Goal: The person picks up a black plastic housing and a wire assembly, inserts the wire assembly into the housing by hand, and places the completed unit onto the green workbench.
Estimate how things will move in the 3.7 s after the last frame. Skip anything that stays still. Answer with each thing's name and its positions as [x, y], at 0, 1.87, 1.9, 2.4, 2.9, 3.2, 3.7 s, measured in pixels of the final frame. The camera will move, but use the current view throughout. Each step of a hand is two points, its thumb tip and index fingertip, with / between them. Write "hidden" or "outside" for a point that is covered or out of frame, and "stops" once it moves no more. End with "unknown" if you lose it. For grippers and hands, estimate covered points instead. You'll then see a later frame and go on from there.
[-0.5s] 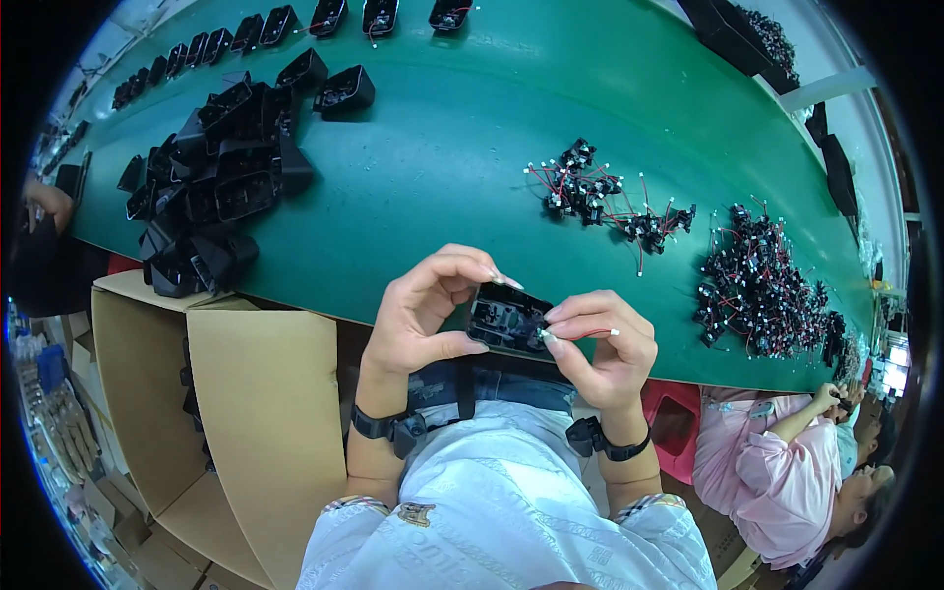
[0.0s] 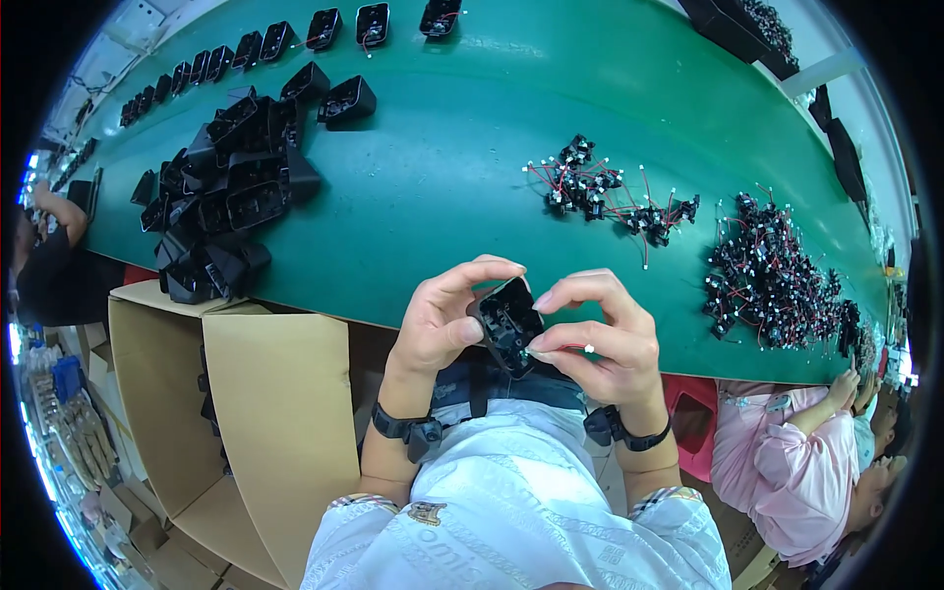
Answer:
black plastic housing with wire assembly: [509, 324] [536, 351] [534, 349] [485, 24] [483, 18] stops
empty black plastic housing: [347, 102] [347, 102] [347, 102] [347, 102] [347, 102] [370, 110] [437, 150]
left hand: [476, 340]/[508, 268] [510, 354]/[517, 277] [513, 351]/[518, 270] [388, 113]/[348, 75] [408, 132]/[369, 90] [432, 140]/[406, 100] [466, 197]/[459, 151]
right hand: [538, 353]/[544, 342] [536, 402]/[534, 363] [538, 403]/[538, 363] [485, 68]/[497, 44] [479, 48]/[488, 25] [493, 40]/[506, 7] [571, 216]/[567, 175]

